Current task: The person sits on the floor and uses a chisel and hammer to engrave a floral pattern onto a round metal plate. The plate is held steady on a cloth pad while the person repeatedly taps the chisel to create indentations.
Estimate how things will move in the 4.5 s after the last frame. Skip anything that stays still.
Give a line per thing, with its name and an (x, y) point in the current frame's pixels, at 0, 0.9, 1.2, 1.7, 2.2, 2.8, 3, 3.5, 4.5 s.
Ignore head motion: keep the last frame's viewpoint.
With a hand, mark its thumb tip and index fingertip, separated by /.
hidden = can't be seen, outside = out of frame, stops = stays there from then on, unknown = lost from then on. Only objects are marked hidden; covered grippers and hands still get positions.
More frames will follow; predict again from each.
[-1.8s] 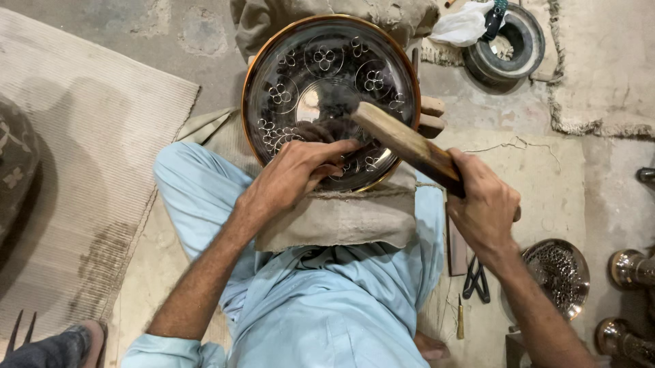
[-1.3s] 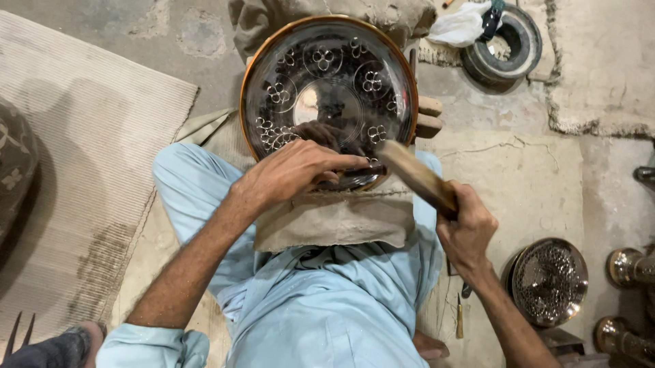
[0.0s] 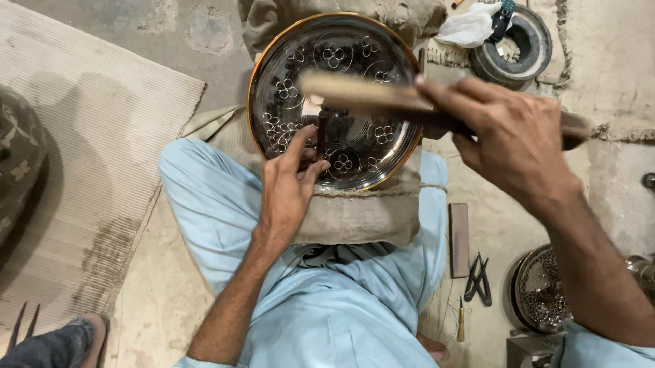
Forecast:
wooden mallet stick: (440, 106) (428, 101) (439, 118) (442, 125) (437, 122) (465, 109) (445, 144) (469, 220) (454, 97)
small metal chisel: (322, 135) (327, 137) (330, 136) (338, 139) (340, 138) (346, 142) (349, 146) (363, 175) (331, 137)
left hand: (321, 162)/(316, 125) (336, 162)/(330, 125) (336, 163)/(332, 127) (335, 162)/(336, 126) (335, 164)/(336, 127) (338, 167)/(344, 131) (340, 169)/(350, 133) (340, 177)/(374, 160) (329, 165)/(325, 127)
right hand: (464, 126)/(432, 91) (462, 142)/(451, 85) (469, 152)/(462, 101) (472, 156)/(458, 111) (465, 160)/(458, 112) (463, 167)/(481, 118) (459, 187)/(468, 141) (448, 227)/(482, 197) (470, 144)/(473, 94)

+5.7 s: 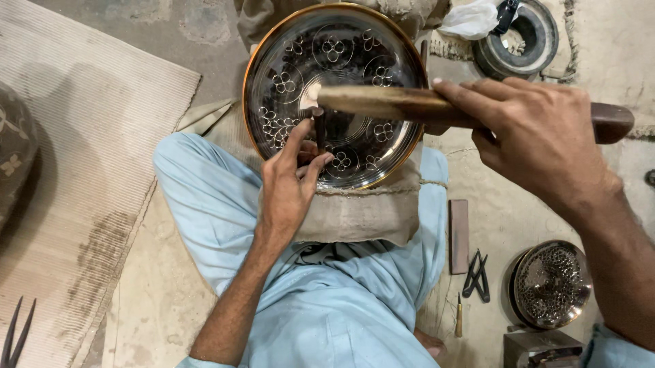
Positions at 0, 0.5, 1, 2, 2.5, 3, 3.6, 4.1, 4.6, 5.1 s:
wooden mallet stick: (466, 109) (460, 107) (458, 105) (433, 153) (431, 192) (457, 164) (464, 114) (467, 106) (464, 105) (454, 92)
small metal chisel: (320, 130) (320, 135) (322, 134) (351, 143) (371, 174) (324, 135) (324, 139) (317, 140) (309, 142) (313, 145)
left hand: (326, 158)/(315, 118) (328, 158)/(315, 123) (330, 159)/(316, 120) (345, 169)/(355, 131) (340, 183)/(375, 166) (333, 161)/(319, 120) (326, 161)/(320, 123) (329, 164)/(311, 126) (327, 162)/(306, 136) (333, 163)/(307, 133)
right hand: (480, 125)/(448, 89) (474, 122)/(435, 89) (463, 124)/(444, 109) (466, 195)/(457, 149) (449, 228)/(457, 200) (467, 195)/(479, 161) (475, 127)/(443, 100) (470, 114)/(427, 87) (471, 113)/(432, 84) (461, 105)/(413, 69)

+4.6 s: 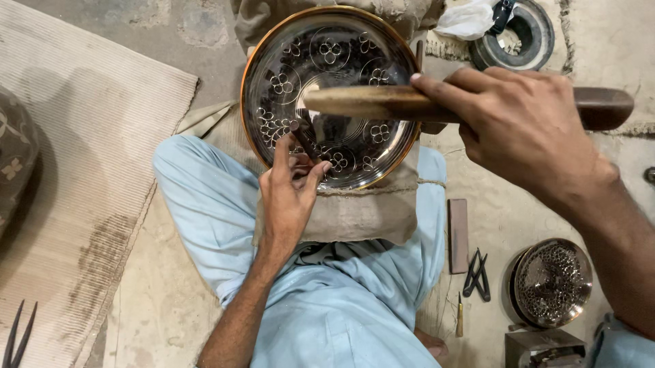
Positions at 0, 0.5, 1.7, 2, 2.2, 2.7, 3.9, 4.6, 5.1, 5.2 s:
wooden mallet stick: (461, 104) (450, 91) (470, 134) (467, 102) (478, 104) (476, 99) (505, 116) (494, 116) (487, 92) (467, 123)
small metal chisel: (306, 143) (310, 146) (345, 142) (322, 141) (317, 144) (314, 147) (340, 113) (373, 127) (362, 117) (363, 116)
left hand: (325, 163)/(304, 138) (330, 165)/(304, 134) (340, 170)/(342, 131) (330, 166)/(317, 130) (330, 165)/(313, 131) (336, 167)/(309, 140) (340, 137)/(343, 97) (356, 146)/(379, 112) (354, 140)/(366, 101) (351, 142)/(362, 101)
right hand: (467, 112)/(428, 83) (457, 104)/(408, 69) (489, 156)/(464, 116) (491, 122)/(473, 76) (477, 104)/(431, 81) (479, 108)/(432, 74) (425, 187)/(434, 164) (487, 166)/(512, 127) (490, 146)/(498, 101) (490, 146)/(485, 103)

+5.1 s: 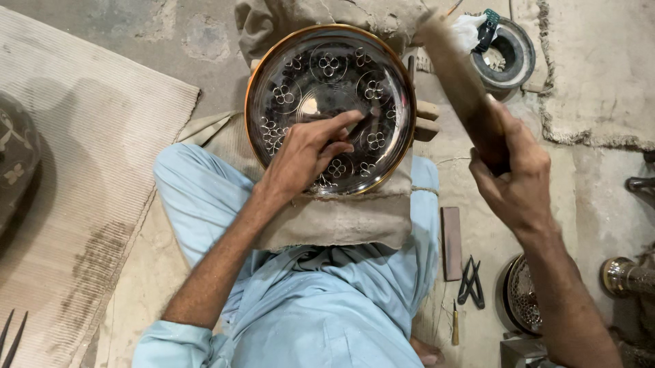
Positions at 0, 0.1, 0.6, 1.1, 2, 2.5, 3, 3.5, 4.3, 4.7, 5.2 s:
wooden mallet stick: (471, 102) (455, 131) (457, 130) (443, 153) (458, 164) (463, 165) (465, 159) (474, 98) (365, 59) (387, 93) (429, 123)
small metal chisel: (357, 125) (359, 125) (358, 122) (369, 133) (370, 129) (371, 139) (370, 136) (350, 127) (314, 122) (333, 121) (355, 135)
left hand: (350, 147)/(361, 110) (347, 149)/(357, 111) (346, 147)/(355, 109) (344, 153)/(372, 124) (349, 149)/(371, 117) (348, 157)/(374, 132) (341, 150)/(372, 124) (339, 146)/(347, 109) (330, 142)/(306, 108) (336, 144)/(326, 110) (340, 154)/(357, 119)
right hand: (477, 153)/(482, 109) (477, 153)/(470, 112) (477, 155)/(467, 111) (464, 184)/(479, 147) (445, 209)/(473, 171) (446, 194)/(455, 179) (443, 182)/(462, 153) (447, 148)/(462, 113) (421, 104)/(396, 54) (444, 122)/(429, 79) (455, 164)/(461, 136)

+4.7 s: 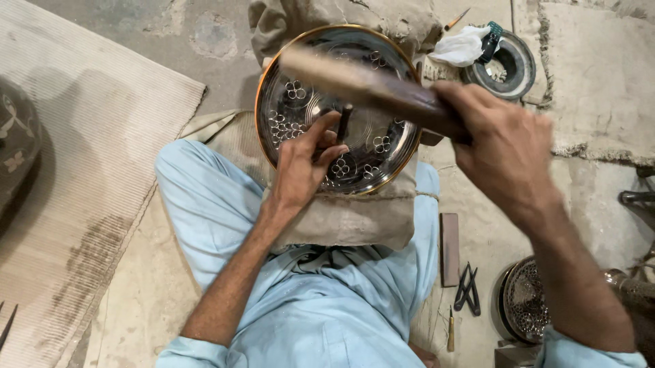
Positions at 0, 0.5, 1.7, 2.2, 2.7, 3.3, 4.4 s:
wooden mallet stick: (399, 98) (436, 130) (451, 148) (479, 159) (480, 152) (463, 138) (371, 90)
small metal chisel: (343, 124) (365, 138) (376, 140) (375, 145) (373, 140) (357, 127) (309, 130)
left hand: (344, 147)/(337, 112) (348, 156)/(367, 123) (355, 159)/(382, 130) (352, 159)/(379, 136) (345, 157)/(373, 128) (345, 147)/(355, 114) (325, 142)/(310, 121)
right hand: (453, 129)/(442, 86) (460, 171)/(468, 144) (434, 202)/(458, 175) (437, 194)/(456, 182) (442, 183)/(461, 169) (443, 166)/(462, 140) (413, 105)/(374, 56)

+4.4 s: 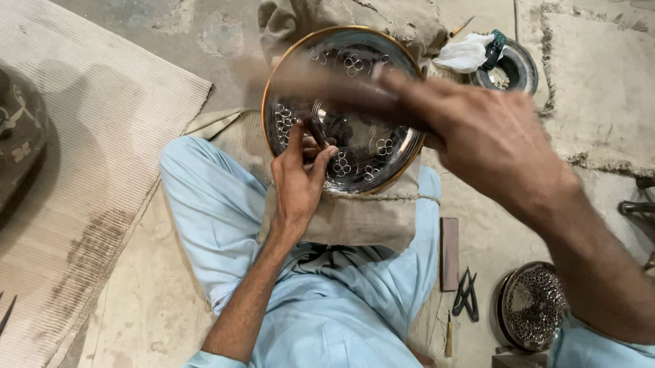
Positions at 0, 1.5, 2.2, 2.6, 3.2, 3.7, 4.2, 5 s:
wooden mallet stick: (379, 98) (451, 173) (470, 160) (455, 156) (481, 137) (485, 119) (485, 97) (409, 81)
small metal chisel: (315, 135) (377, 156) (359, 123) (367, 140) (367, 143) (363, 138) (355, 135) (320, 129)
left hand: (331, 147)/(316, 126) (351, 165)/(379, 144) (349, 152)/(358, 111) (348, 158)/(371, 129) (346, 158)/(371, 128) (345, 158)/(368, 126) (342, 156)/(355, 121) (331, 151)/(310, 112)
right hand: (420, 115)/(384, 65) (450, 196)/(459, 178) (451, 207)/(472, 185) (449, 203)/(471, 176) (462, 186)/(484, 149) (460, 173)/(477, 132) (468, 161)/(476, 117) (443, 114)/(426, 65)

